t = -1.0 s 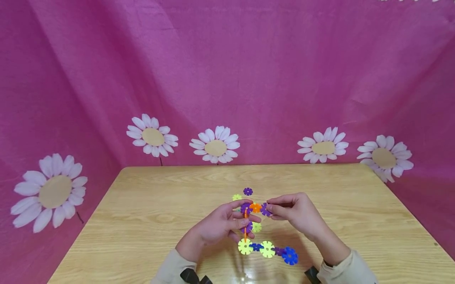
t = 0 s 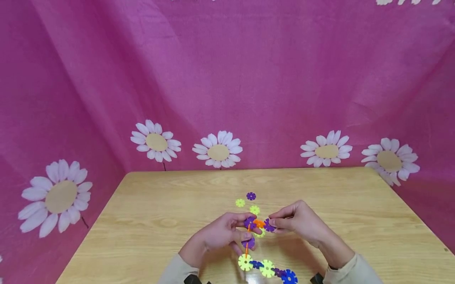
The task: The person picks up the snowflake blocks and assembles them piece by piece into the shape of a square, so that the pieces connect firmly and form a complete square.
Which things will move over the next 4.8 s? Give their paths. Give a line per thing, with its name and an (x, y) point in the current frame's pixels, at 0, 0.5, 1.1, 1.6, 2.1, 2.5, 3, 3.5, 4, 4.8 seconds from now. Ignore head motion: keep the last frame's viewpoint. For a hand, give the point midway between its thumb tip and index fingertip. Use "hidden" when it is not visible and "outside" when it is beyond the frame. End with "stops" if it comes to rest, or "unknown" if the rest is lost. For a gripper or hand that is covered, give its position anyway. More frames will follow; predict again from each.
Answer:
multicolored snowflake block assembly: (246, 262) (248, 256) (249, 259) (249, 256) (250, 253) (250, 250) (248, 251) (245, 245) stops
purple snowflake block: (269, 225) (267, 219) (268, 222) (267, 220) (266, 217) (264, 214) (266, 213) (263, 206) stops
left hand: (258, 222) (256, 217) (258, 221) (256, 217) (256, 215) (254, 212) (255, 212) (252, 207) stops
right hand: (270, 217) (269, 211) (269, 214) (268, 212) (268, 209) (267, 208) (268, 205) (274, 194) (263, 196) (250, 194)

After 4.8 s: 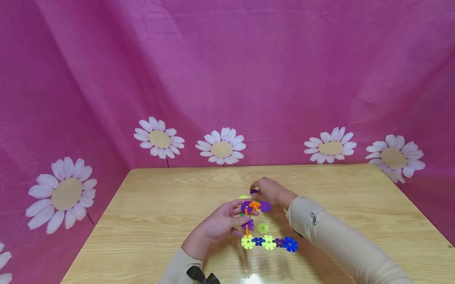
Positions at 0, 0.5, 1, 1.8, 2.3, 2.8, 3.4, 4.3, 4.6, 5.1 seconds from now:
purple snowflake block: (254, 191) (255, 191) (256, 191) (260, 190) (266, 195) (272, 197) (271, 202) (272, 205) stops
right hand: (254, 191) (255, 191) (256, 191) (262, 184) (268, 188) (275, 191) (275, 197) (275, 203) stops

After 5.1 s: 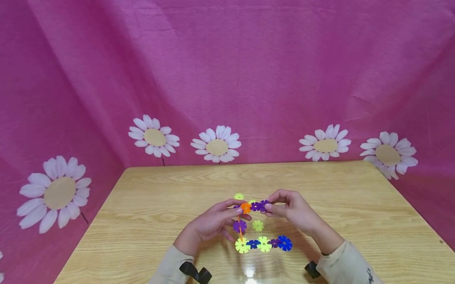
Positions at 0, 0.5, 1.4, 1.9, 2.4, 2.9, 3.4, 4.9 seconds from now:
multicolored snowflake block assembly: (242, 245) (239, 254) (238, 254) (234, 250) (230, 250) (229, 249) (230, 251) (230, 260)
purple snowflake block: (255, 207) (250, 212) (245, 212) (240, 210) (236, 210) (236, 210) (238, 212) (242, 217)
purple snowflake block: (264, 206) (257, 210) (253, 211) (249, 208) (245, 208) (244, 207) (247, 209) (251, 216)
yellow snowflake block: (252, 205) (252, 205) (252, 205) (252, 205) (252, 205) (251, 204) (256, 202) (257, 218)
left hand: (247, 203) (252, 208) (250, 210) (245, 207) (241, 207) (241, 207) (242, 209) (247, 216)
right hand: (267, 203) (260, 206) (256, 207) (259, 196) (255, 202) (257, 199) (261, 196) (263, 211)

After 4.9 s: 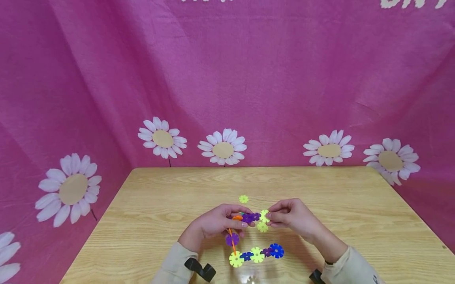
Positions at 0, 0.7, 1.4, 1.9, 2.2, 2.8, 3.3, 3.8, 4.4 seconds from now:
multicolored snowflake block assembly: (236, 259) (237, 262) (221, 261) (224, 262) (228, 258) (233, 252) (244, 253) (244, 256) (245, 258)
purple snowflake block: (247, 218) (247, 220) (232, 219) (234, 218) (233, 215) (232, 208) (236, 204) (238, 205) (240, 207)
purple snowflake block: (256, 216) (256, 220) (241, 218) (242, 218) (241, 213) (239, 204) (241, 197) (243, 198) (246, 200)
yellow snowflake block: (264, 216) (262, 220) (248, 217) (249, 218) (248, 213) (245, 201) (245, 191) (247, 191) (249, 194)
yellow snowflake block: (262, 226) (262, 226) (262, 226) (263, 226) (263, 220) (259, 204) (257, 195) stops
left hand: (252, 216) (252, 219) (239, 217) (239, 217) (238, 213) (237, 207) (240, 202) (243, 197) (244, 199)
right hand: (268, 212) (265, 215) (266, 218) (266, 225) (266, 217) (261, 203) (259, 196) (259, 196) (259, 199)

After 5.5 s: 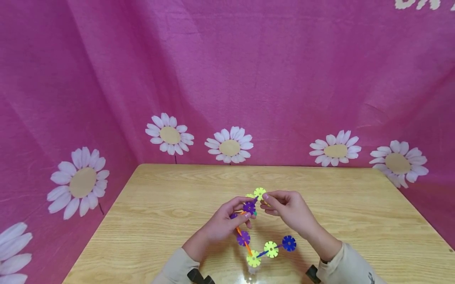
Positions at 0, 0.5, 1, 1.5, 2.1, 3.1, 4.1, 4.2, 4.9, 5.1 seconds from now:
multicolored snowflake block assembly: (254, 259) (251, 262) (249, 265) (252, 265) (256, 264) (268, 261) (257, 270) (260, 268) (263, 255) (264, 252)
purple snowflake block: (249, 207) (250, 211) (251, 212) (251, 211) (252, 209) (252, 214) (250, 219) (250, 217) (255, 226) (252, 223)
purple snowflake block: (255, 201) (256, 204) (258, 207) (258, 207) (259, 207) (259, 207) (258, 213) (259, 212) hidden hidden
yellow snowflake block: (259, 193) (263, 198) (266, 202) (265, 203) (267, 204) (266, 202) (266, 212) (267, 210) (264, 205) (264, 205)
yellow snowflake block: (265, 202) (272, 206) (271, 210) (272, 210) (270, 211) (273, 209) (272, 216) (273, 214) (272, 211) (272, 210)
left hand: (254, 203) (256, 206) (257, 209) (257, 208) (258, 208) (257, 203) (252, 206) (252, 205) (263, 205) (265, 199)
right hand: (264, 194) (257, 197) (258, 209) (258, 207) (254, 207) (254, 203) (252, 214) (252, 213) (254, 209) (253, 207)

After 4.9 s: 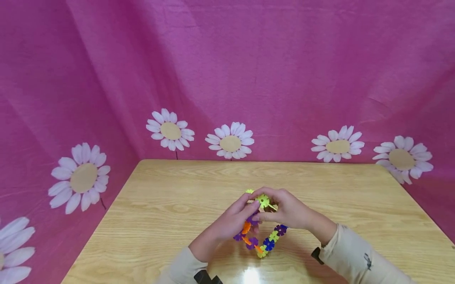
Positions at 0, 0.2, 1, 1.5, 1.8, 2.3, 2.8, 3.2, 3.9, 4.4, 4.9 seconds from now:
multicolored snowflake block assembly: (262, 251) (263, 248) (267, 252) (263, 250) (263, 250) (261, 251) (261, 250) (260, 249) (262, 253) (265, 255) (260, 260)
purple snowflake block: (254, 222) (251, 219) (240, 211) (237, 208) (239, 209) (239, 210) (238, 208) (237, 209) (241, 212) (244, 213) (245, 217)
yellow snowflake block: (263, 201) (263, 201) (245, 191) (242, 190) (245, 191) (245, 192) (243, 191) (242, 191) (246, 194) (248, 196) (249, 198)
yellow snowflake block: (272, 207) (271, 206) (255, 196) (251, 194) (253, 195) (254, 197) (250, 195) (251, 194) (255, 198) (256, 200) (259, 202)
yellow snowflake block: (250, 192) (250, 192) (250, 192) (250, 192) (250, 192) (253, 190) (259, 191) (267, 195) (264, 203) (263, 205) (264, 210)
left hand: (262, 201) (264, 195) (250, 187) (244, 183) (246, 185) (247, 187) (245, 185) (245, 184) (248, 187) (251, 189) (254, 196)
right hand: (253, 205) (252, 203) (265, 182) (255, 188) (251, 190) (254, 190) (262, 186) (271, 189) (268, 196) (267, 199) (262, 203)

